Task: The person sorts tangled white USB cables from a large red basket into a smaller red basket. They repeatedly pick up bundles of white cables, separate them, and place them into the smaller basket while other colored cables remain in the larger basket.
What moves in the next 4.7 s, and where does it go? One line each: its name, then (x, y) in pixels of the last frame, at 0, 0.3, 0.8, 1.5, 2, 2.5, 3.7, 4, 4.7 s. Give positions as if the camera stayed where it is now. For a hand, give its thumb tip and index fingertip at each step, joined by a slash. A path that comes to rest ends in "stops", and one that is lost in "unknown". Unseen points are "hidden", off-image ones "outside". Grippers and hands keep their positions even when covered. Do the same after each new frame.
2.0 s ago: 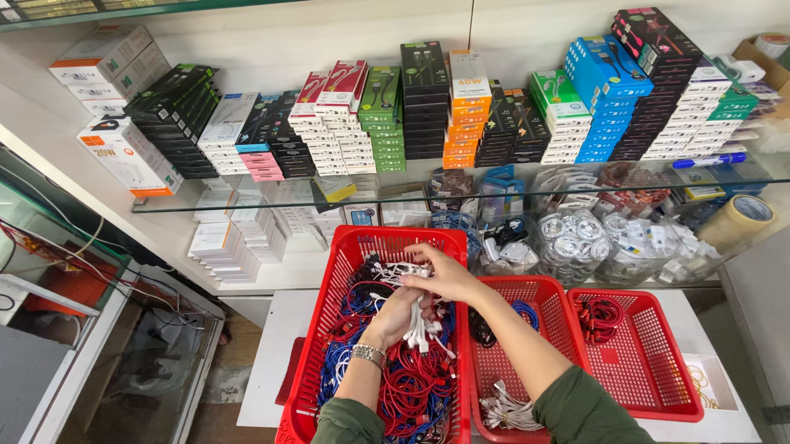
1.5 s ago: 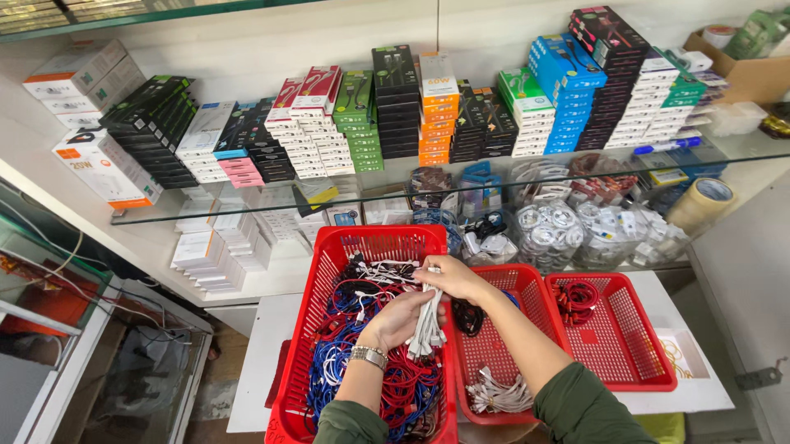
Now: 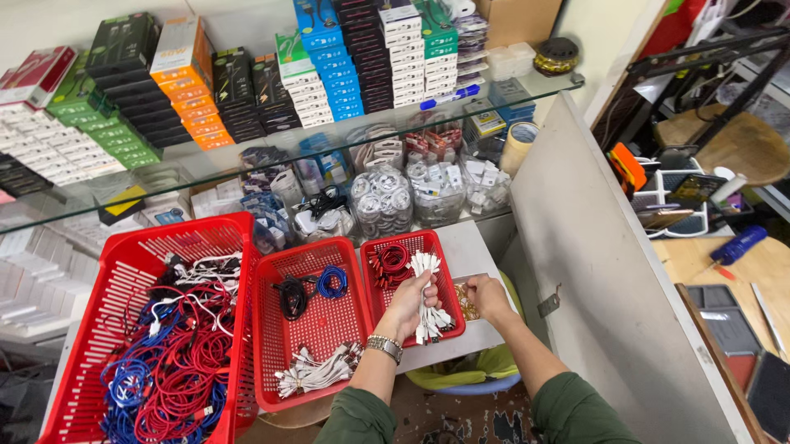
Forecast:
bundle of white USB cables: (428, 298) (423, 297) (414, 295) (309, 319) (236, 339) (187, 331) (230, 335) (264, 357) (307, 363)
thin yellow rubber band: hidden hidden (431, 263) (333, 261) (272, 311) (236, 305) hidden hidden hidden
left hand: (427, 272)/(432, 284) (420, 270)/(427, 281) (417, 264)/(423, 273) (333, 294)/(337, 302) (261, 312)/(267, 321) (203, 296)/(214, 307) (238, 306)/(251, 299) (253, 333)/(256, 323) (287, 373)/(292, 370)
right hand: (469, 290)/(469, 288) (469, 288)/(467, 287) (438, 257)/(438, 259) (335, 273)/(325, 250) (270, 315)/(281, 318) (288, 281)/(276, 287) (240, 363)/(266, 322) (299, 369)/(295, 343) (347, 362)/(337, 346)

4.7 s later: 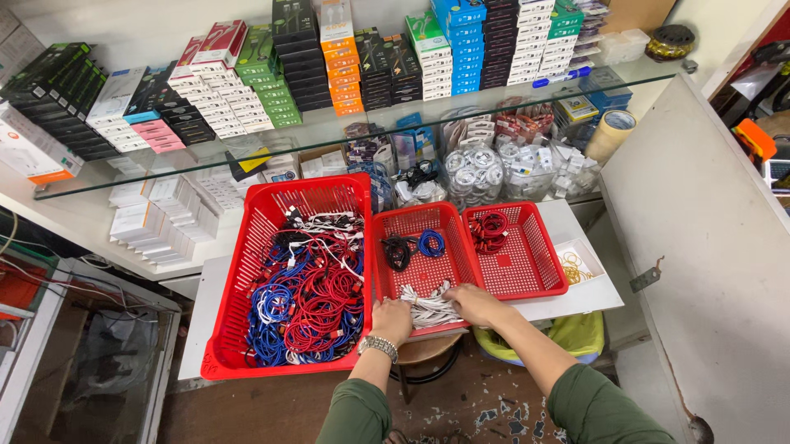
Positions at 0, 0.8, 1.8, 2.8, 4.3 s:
bundle of white USB cables: (427, 305) (427, 272) (421, 303) stops
left hand: (403, 314)/(405, 313) (417, 301)/(415, 277) (360, 263)/(366, 257) (273, 224)/(279, 220) (286, 210)/(300, 209)
right hand: (458, 310)/(446, 297) (430, 272)/(426, 268) (379, 250)/(381, 246) (334, 217)/(333, 215) (297, 231)/(315, 222)

